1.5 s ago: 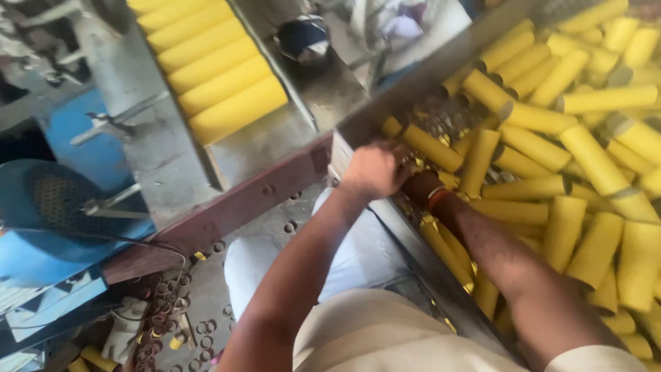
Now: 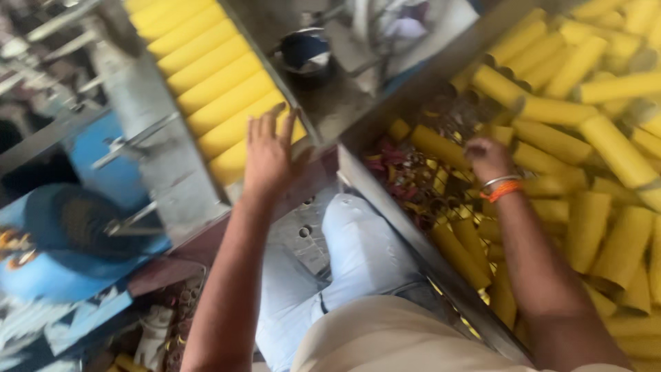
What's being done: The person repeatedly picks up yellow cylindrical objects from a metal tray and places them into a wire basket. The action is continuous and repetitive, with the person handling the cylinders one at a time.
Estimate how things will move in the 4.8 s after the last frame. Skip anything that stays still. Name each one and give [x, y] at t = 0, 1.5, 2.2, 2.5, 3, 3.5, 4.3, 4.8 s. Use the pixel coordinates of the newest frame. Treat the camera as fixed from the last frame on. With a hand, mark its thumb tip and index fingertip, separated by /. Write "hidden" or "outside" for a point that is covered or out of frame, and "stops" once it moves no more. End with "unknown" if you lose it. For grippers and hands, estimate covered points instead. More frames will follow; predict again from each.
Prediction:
pair of yellow tubes: [253, 144] [219, 94] stops
pair of yellow tubes: hidden [493, 123] [278, 129] [274, 139] [230, 118] stops
pair of yellow tubes: hidden hidden hidden hidden [438, 180] [431, 187] [466, 128] [316, 146]
left hand: [310, 150]/[295, 105] [417, 199]/[405, 188] [279, 184]/[226, 144] [282, 179]/[247, 120] [395, 163]/[382, 117] [423, 176]/[411, 142] [385, 183]/[376, 155] [276, 209]/[264, 198]
right hand: [465, 152]/[467, 146] [554, 108]/[556, 79] [303, 91]/[294, 72] [310, 105]/[305, 93] [455, 171]/[461, 162] [439, 163]/[445, 153] [537, 111]/[547, 85] [378, 101]/[380, 73]

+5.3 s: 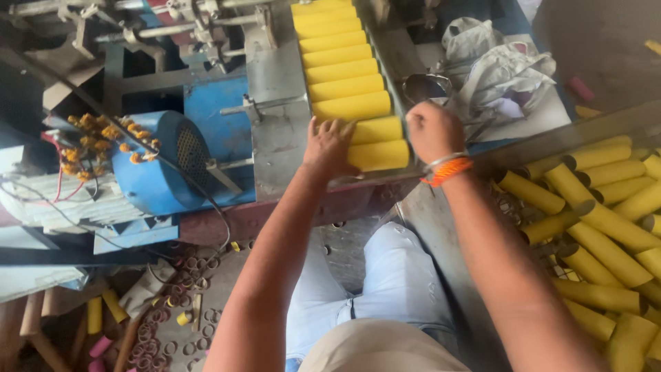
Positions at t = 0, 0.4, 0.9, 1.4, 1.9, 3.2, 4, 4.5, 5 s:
pair of yellow tubes: [367, 145] [369, 139] [379, 108] stops
pair of yellow tubes: hidden hidden hidden hidden [586, 199] [364, 152] [359, 121] stops
pair of yellow tubes: hidden hidden hidden hidden hidden hidden hidden [506, 286] [507, 166]
left hand: [361, 178]/[353, 117] [386, 179]/[386, 127] [476, 234]/[475, 210] [478, 230]/[476, 208] [489, 226]/[485, 175] [358, 193]/[354, 133] [482, 239]/[482, 214] [482, 237]/[485, 212] [407, 196]/[398, 200]
right hand: [411, 115]/[412, 113] [511, 224]/[515, 221] [475, 277]/[474, 256] [472, 298]/[464, 292] [634, 211]/[656, 179] [491, 178]/[498, 169] [467, 273]/[467, 258] [531, 283]/[540, 273] [577, 165]/[596, 153]

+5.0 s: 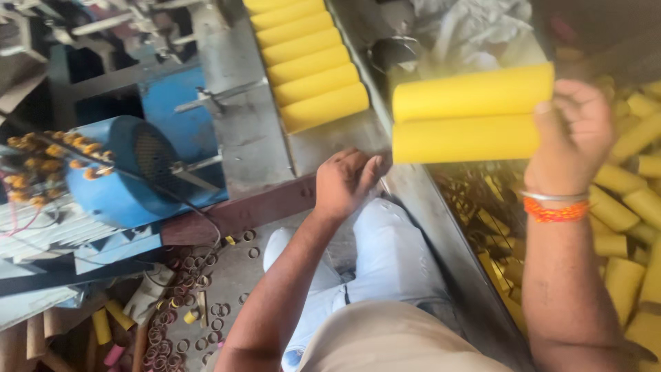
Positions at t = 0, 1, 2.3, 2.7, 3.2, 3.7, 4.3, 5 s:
pair of yellow tubes: [471, 116] [328, 122] [305, 76] stops
pair of yellow tubes: hidden hidden hidden [540, 143] [384, 117] [324, 114] [299, 84] [299, 84]
left hand: [376, 162]/[368, 168] [327, 165]/[317, 102] [460, 181]/[445, 167] [463, 179]/[450, 129] [299, 133]/[283, 113] [329, 153]/[311, 89] [443, 168]/[448, 127] [448, 188]/[449, 165]
right hand: [541, 104]/[559, 87] [457, 130]/[464, 117] [475, 277]/[468, 263] [603, 152]/[594, 145] [430, 94]/[429, 92] [371, 101]/[383, 87] [471, 244]/[470, 236] [457, 242]/[459, 239]

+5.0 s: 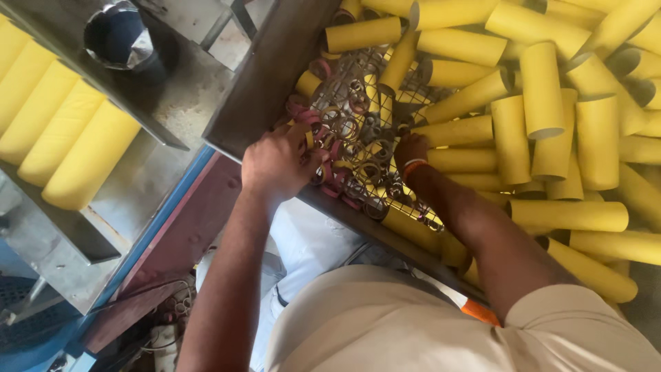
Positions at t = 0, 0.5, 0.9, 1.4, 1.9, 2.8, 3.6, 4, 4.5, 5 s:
pair of yellow tubes: hidden [371, 137] [229, 131] [147, 166] [140, 164] [79, 152] stops
pair of yellow tubes: hidden hidden hidden hidden hidden [391, 97] [236, 133] [202, 158] [164, 167] [132, 188]
left hand: [324, 156]/[312, 127] [319, 163]/[300, 126] [134, 234]/[131, 227] [167, 206]/[79, 165] [178, 187]/[114, 152] [328, 159]/[314, 128] [160, 274]/[73, 254] [112, 280]/[48, 270] [182, 218]/[105, 170] [206, 194]/[149, 153]
right hand: [403, 154]/[405, 149] [410, 107]/[394, 97] [270, 86]/[262, 73] [170, 125]/[146, 124] [394, 88]/[393, 83] [421, 104]/[421, 102] [274, 101]/[269, 101] [227, 139]/[207, 126] [180, 139]/[151, 132] [408, 116]/[405, 104]

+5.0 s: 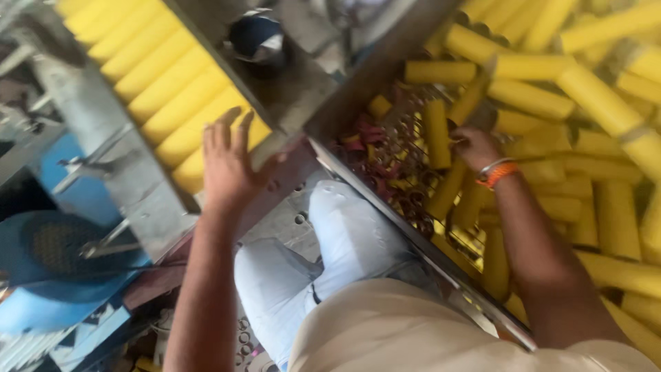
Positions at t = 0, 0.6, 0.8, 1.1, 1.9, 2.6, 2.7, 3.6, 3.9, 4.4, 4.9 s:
pair of yellow tubes: [215, 143] [190, 115] stops
pair of yellow tubes: hidden [459, 190] [452, 200] [423, 174] [200, 181] [224, 145] [213, 157] [183, 116] stops
pair of yellow tubes: hidden hidden hidden hidden hidden hidden hidden [445, 221] [426, 198] [381, 97] [214, 153]
left hand: [281, 159]/[251, 111] [395, 171]/[387, 139] [398, 168]/[389, 135] [401, 167]/[390, 132] [180, 186]/[146, 163] [259, 168]/[217, 113] [284, 161]/[254, 111] [390, 175]/[382, 148] [394, 183]/[385, 158] [328, 222]/[320, 191] [211, 192]/[152, 160]
right hand: [452, 145]/[451, 135] [442, 163]/[447, 145] [440, 171]/[445, 161] [457, 152]/[448, 143] [287, 107]/[276, 93] [437, 132]/[436, 121] [460, 155]/[460, 144] [450, 191]/[449, 174] [454, 194]/[453, 183] [457, 57]/[462, 37] [253, 96]/[239, 75]

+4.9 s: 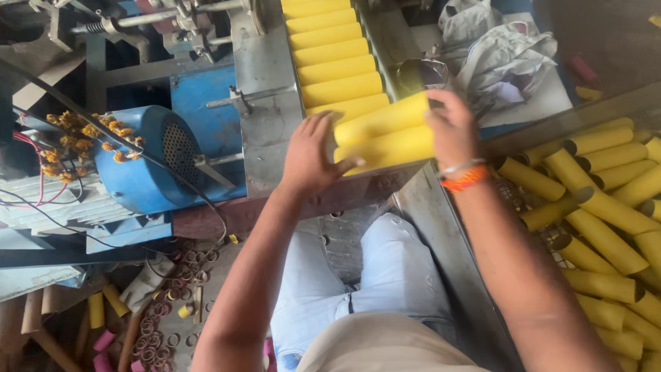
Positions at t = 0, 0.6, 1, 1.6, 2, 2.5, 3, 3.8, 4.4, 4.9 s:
pair of yellow tubes: [384, 134] [374, 131] [355, 107] stops
pair of yellow tubes: hidden hidden hidden [489, 282] [559, 180] [468, 148] [373, 127] [409, 100] stops
left hand: [359, 162]/[336, 116] [377, 168]/[371, 111] [486, 221]/[491, 186] [485, 219]/[478, 196] [471, 230]/[472, 217] [404, 208]/[396, 210] [372, 171]/[361, 96] [481, 213]/[492, 176] [479, 220]/[478, 200] [478, 216]/[473, 205]
right hand: [423, 112]/[423, 93] [524, 199]/[526, 195] [487, 267]/[492, 254] [499, 276]/[494, 257] [608, 190]/[624, 173] [526, 144]/[540, 118] [401, 106]/[405, 91] [484, 250]/[485, 241] [460, 242]/[453, 235] [476, 249]/[482, 237]

